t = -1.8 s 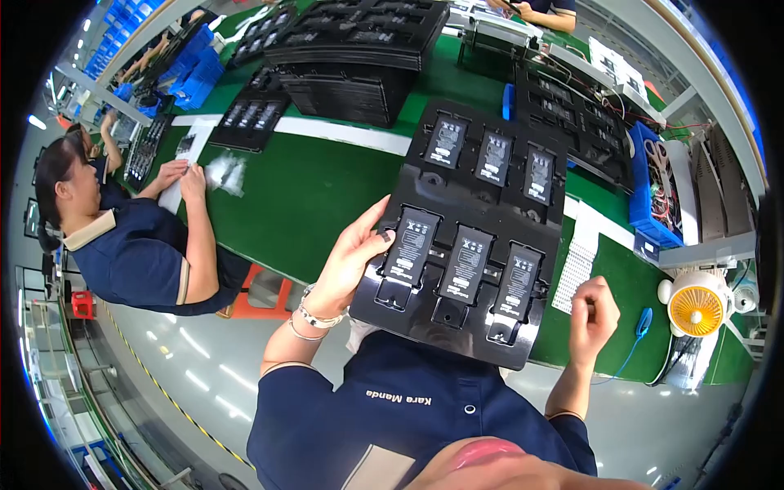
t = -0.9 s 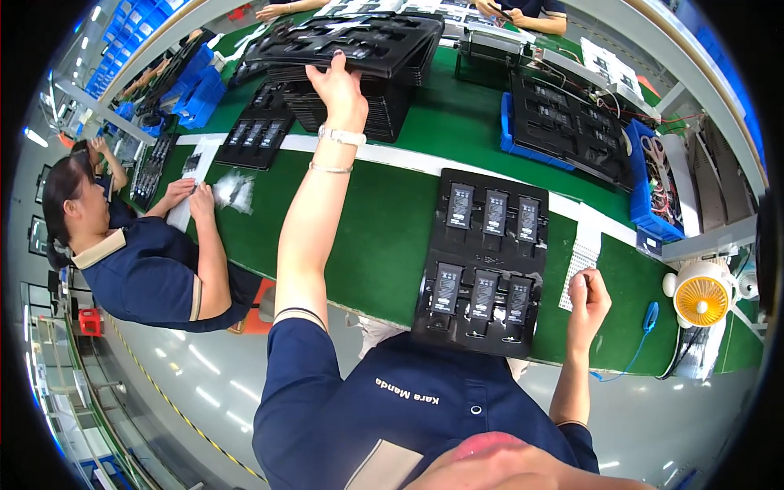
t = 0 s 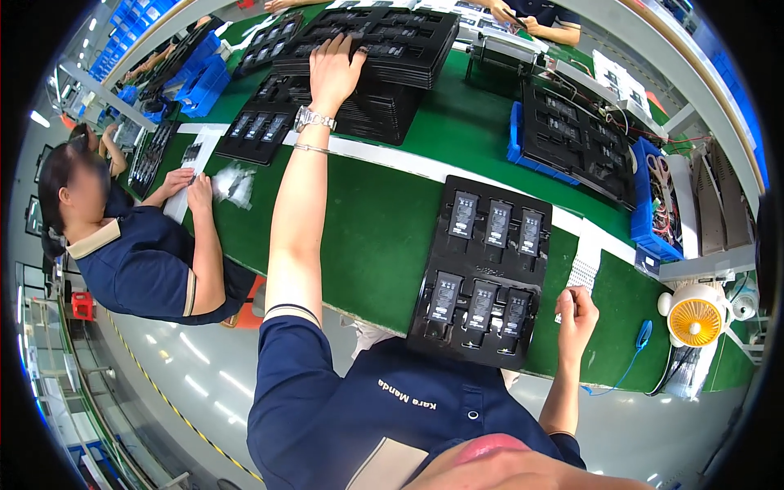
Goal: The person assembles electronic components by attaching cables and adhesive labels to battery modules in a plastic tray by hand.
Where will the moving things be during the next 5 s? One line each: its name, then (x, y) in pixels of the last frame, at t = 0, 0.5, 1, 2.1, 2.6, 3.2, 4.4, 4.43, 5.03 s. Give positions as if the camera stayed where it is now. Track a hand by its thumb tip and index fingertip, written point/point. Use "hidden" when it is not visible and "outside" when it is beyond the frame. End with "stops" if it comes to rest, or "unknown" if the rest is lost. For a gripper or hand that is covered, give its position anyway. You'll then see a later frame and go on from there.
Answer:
black phone battery: (463, 216) (463, 216) (463, 216) (463, 216) (457, 223) (466, 195) (475, 255) (475, 255) (479, 260)
thin metal blade tool: hidden (520, 279) (493, 280) hidden hidden hidden hidden hidden hidden
left hand: (363, 53)/(350, 37) (459, 184)/(456, 176) (491, 275)/(487, 271) (465, 212)/(468, 197) (447, 244)/(463, 209) (479, 208)/(477, 207) (491, 264)/(498, 264) (492, 265)/(498, 264) (493, 275)/(499, 277)
right hand: (563, 292)/(561, 302) (538, 284)/(533, 289) (492, 284)/(494, 283) (502, 289)/(510, 296) (483, 283)/(492, 301) (524, 271)/(526, 283) (519, 289)/(525, 295) (520, 288)/(525, 294) (506, 282)/(503, 285)

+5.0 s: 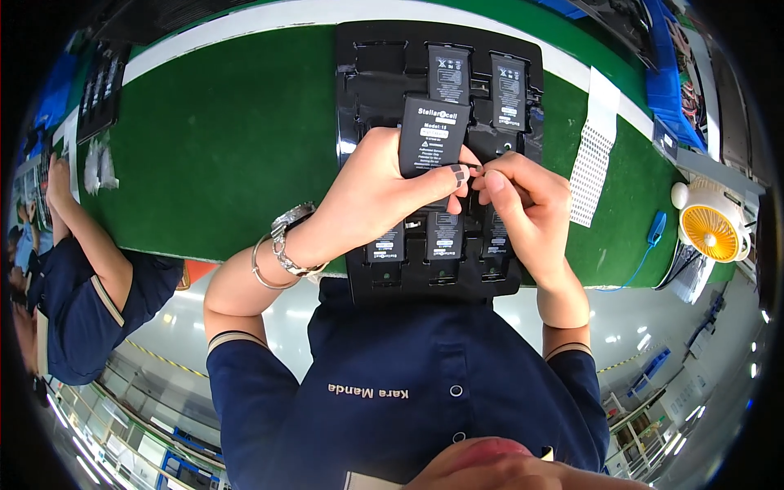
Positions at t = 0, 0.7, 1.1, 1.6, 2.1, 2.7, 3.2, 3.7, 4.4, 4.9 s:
black phone battery: (431, 149) (437, 152) (438, 148) (438, 147) (438, 147) (410, 127) (381, 90) (380, 82) stops
left hand: (462, 174)/(472, 172) (457, 180)/(465, 173) (455, 177)/(464, 172) (453, 179)/(465, 170) (455, 179)/(464, 173) (420, 100)/(450, 126) (375, 118)/(394, 95) (426, 162)/(435, 127) (459, 192)/(455, 179) (458, 164)/(459, 148)
right hand: (484, 176)/(481, 179) (481, 175)/(475, 184) (479, 173)/(474, 182) (479, 173)/(474, 181) (479, 173)/(473, 179) (518, 151)/(506, 160) (516, 146)/(504, 152) (478, 177)/(477, 174) (471, 195)/(474, 193) (495, 200)/(508, 206)

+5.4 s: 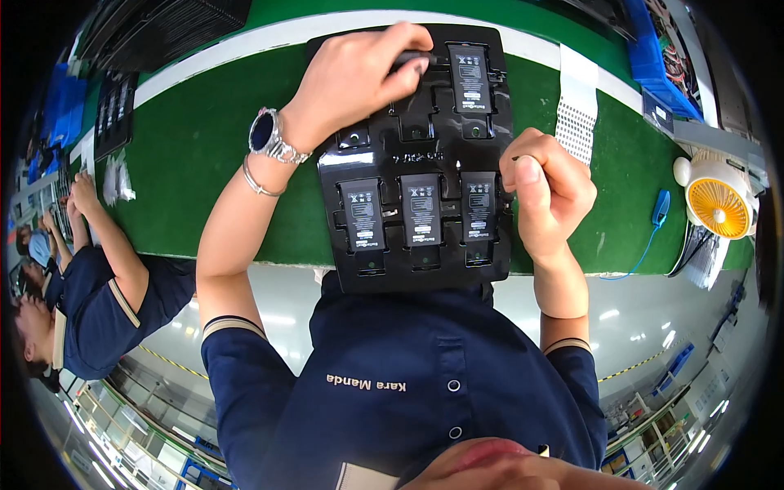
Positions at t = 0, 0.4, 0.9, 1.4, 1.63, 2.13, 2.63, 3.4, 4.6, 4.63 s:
black phone battery: (413, 61) (391, 70) (391, 141) (384, 137) (392, 138) (399, 140) (405, 141) (406, 139) (408, 59) (415, 63)
left hand: (418, 75)/(425, 48) (427, 84)/(431, 75) (419, 154)/(430, 139) (421, 148)/(436, 142) (422, 154)/(436, 151) (417, 162)/(433, 158) (414, 165)/(429, 161) (415, 162)/(429, 157) (398, 74)/(416, 50) (400, 78)/(416, 56)
right hand: (505, 156)/(510, 171) (522, 148)/(520, 166) (464, 173)/(483, 184) (473, 152)/(471, 157) (456, 160)/(456, 162) (450, 162)/(451, 166) (450, 161)/(451, 166) unknown

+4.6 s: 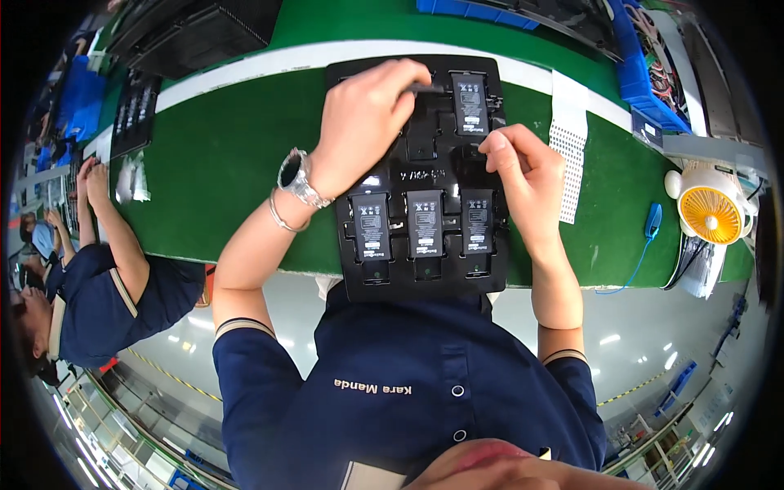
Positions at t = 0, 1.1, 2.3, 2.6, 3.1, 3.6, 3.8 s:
left hand: (409, 102)/(424, 83) (447, 166)/(436, 157) (434, 157)/(437, 158) (383, 124)/(390, 129) outside outside outside
right hand: (491, 138)/(489, 146) (451, 174)/(454, 173) (460, 187)/(472, 192) (459, 175)/(471, 186) (453, 168)/(463, 178) (446, 173)/(457, 183) (444, 175)/(456, 185)

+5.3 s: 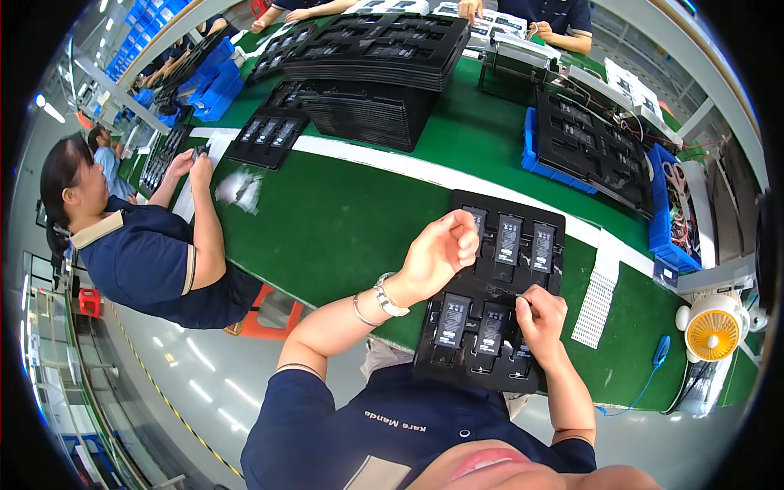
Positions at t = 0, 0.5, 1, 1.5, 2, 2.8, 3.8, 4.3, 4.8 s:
left hand: (450, 216)/(468, 230) (440, 207)/(457, 216) (432, 198)/(446, 205) (416, 185)/(428, 190) (410, 185)/(423, 189) (417, 186)/(430, 192) (425, 191)/(434, 195) (438, 201)/(451, 206) (441, 202)/(453, 207)
right hand: (518, 300)/(524, 307) (521, 288)/(526, 297) (525, 289)/(531, 299) (527, 291)/(532, 301) (543, 283)/(545, 295) (561, 261)/(556, 279) (542, 260)/(538, 281) (546, 262)/(540, 284) (562, 259)/(556, 283)

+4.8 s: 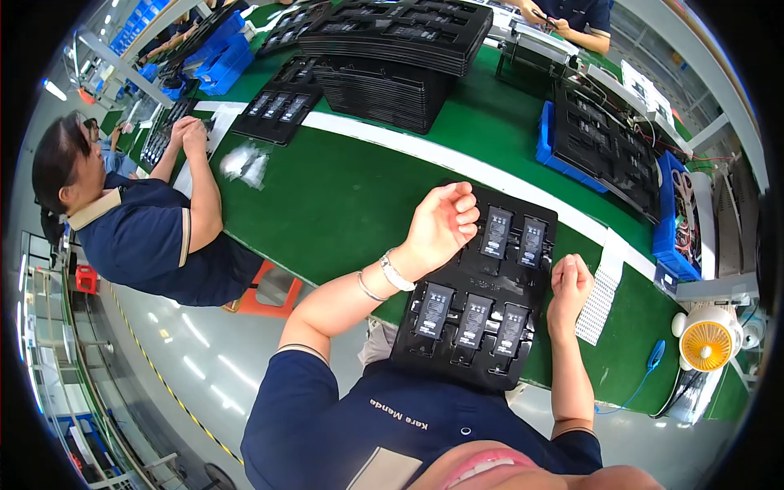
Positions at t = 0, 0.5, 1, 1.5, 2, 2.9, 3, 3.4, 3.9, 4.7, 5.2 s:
black phone battery: (532, 241) (532, 241) (532, 241) (532, 241) (532, 241) (532, 241) (532, 241) (527, 230) (529, 235) (509, 231) (510, 233)
left hand: (453, 187)/(465, 193) (450, 187)/(460, 194) (444, 180)/(455, 186) (447, 182)/(456, 188) (458, 193)/(468, 199) (529, 268)/(541, 250) (531, 269)/(542, 249) (548, 264)/(545, 238) (536, 246)/(543, 233) (502, 246)/(507, 240) (507, 262)/(509, 255)
right hand: (568, 255)/(561, 278) (559, 267)/(552, 286) (547, 286)/(546, 300) (537, 293)/(541, 304) (535, 299)/(541, 307) (578, 276)/(569, 294) (582, 271)/(573, 290) (577, 264)/(570, 285) (566, 269)/(558, 290) (536, 281)/(539, 287) (524, 302)/(531, 305)

